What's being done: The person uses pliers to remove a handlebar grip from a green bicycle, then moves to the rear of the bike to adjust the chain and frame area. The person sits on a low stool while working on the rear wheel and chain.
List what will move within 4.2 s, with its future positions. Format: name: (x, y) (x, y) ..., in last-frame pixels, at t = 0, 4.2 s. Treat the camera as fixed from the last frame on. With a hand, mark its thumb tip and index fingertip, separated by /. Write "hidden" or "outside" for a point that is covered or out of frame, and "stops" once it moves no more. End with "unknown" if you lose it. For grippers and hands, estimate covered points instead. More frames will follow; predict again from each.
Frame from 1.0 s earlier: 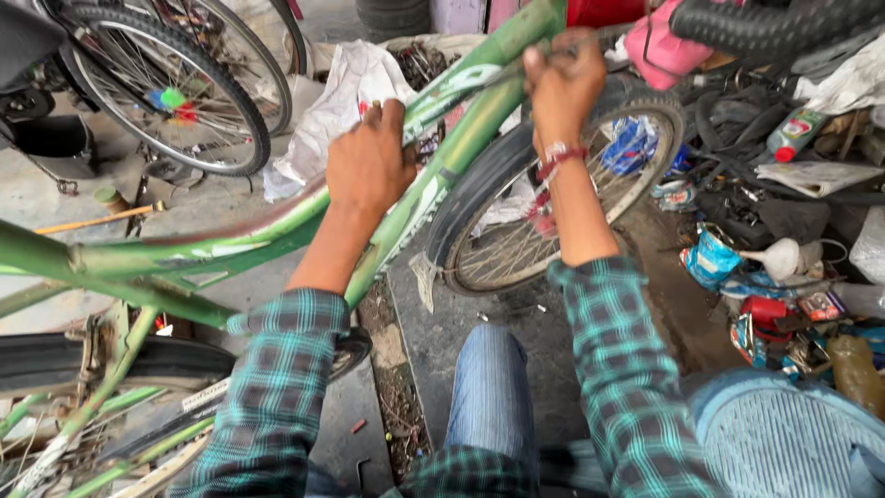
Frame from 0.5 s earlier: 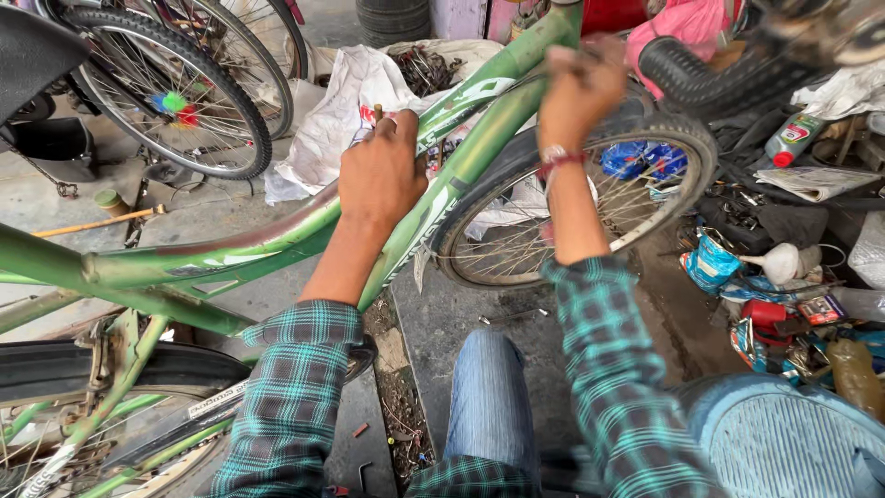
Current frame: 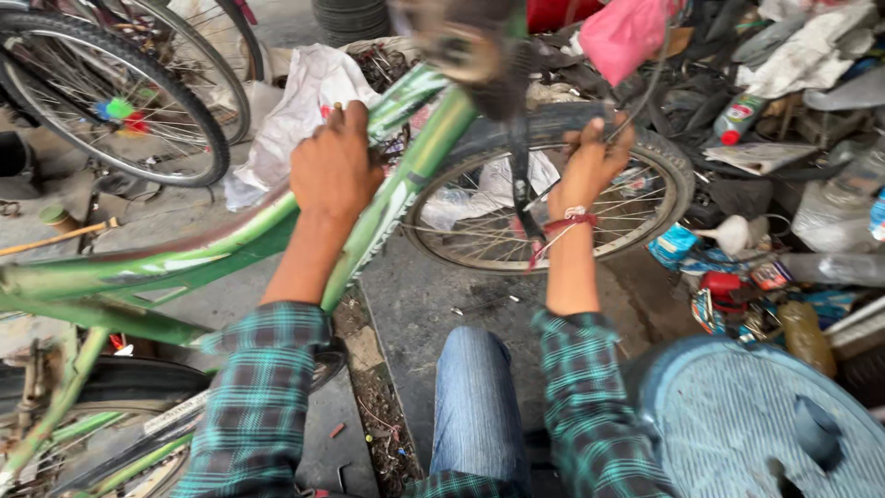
green bicycle: (380, 201) (420, 204)
left hand: (377, 161)/(354, 126) (410, 193)/(398, 174)
right hand: (596, 119)/(611, 114) outside

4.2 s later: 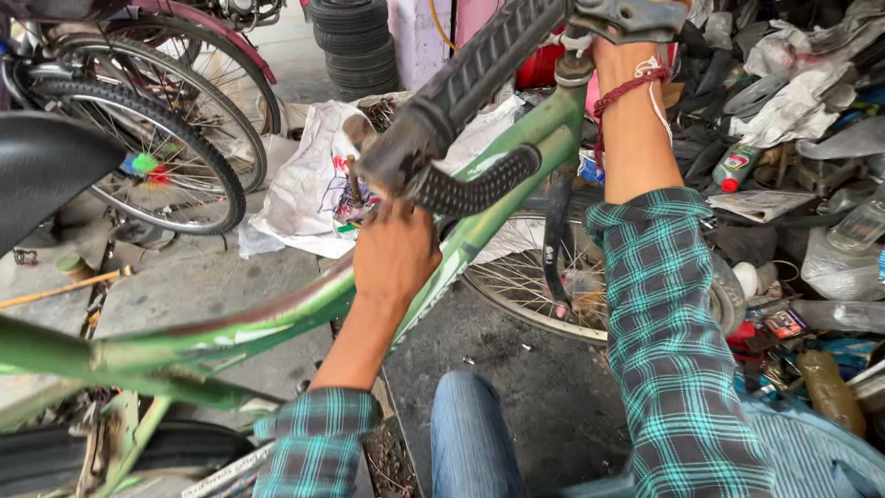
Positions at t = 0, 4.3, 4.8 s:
green bicycle: (436, 256) (476, 213) (483, 211)
left hand: (427, 246)/(415, 227) (558, 92)/(552, 48) (556, 97)/(549, 50)

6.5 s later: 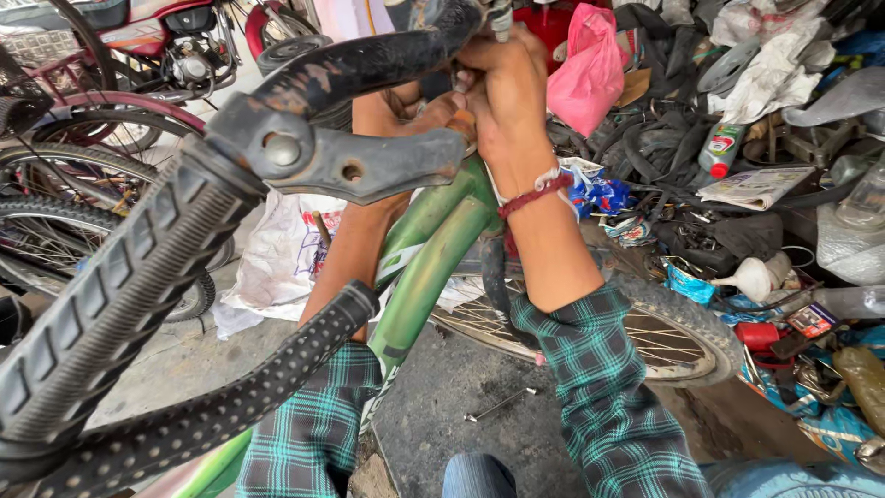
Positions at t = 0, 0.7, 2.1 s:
black brake cable: (624, 53) (665, 53) hidden
left hand: (459, 107)/(436, 71) (440, 96)/(429, 69) (467, 107)/(434, 64)
right hand: (466, 41)/(471, 33) (492, 46)/(498, 41) (575, 37)/(576, 11)

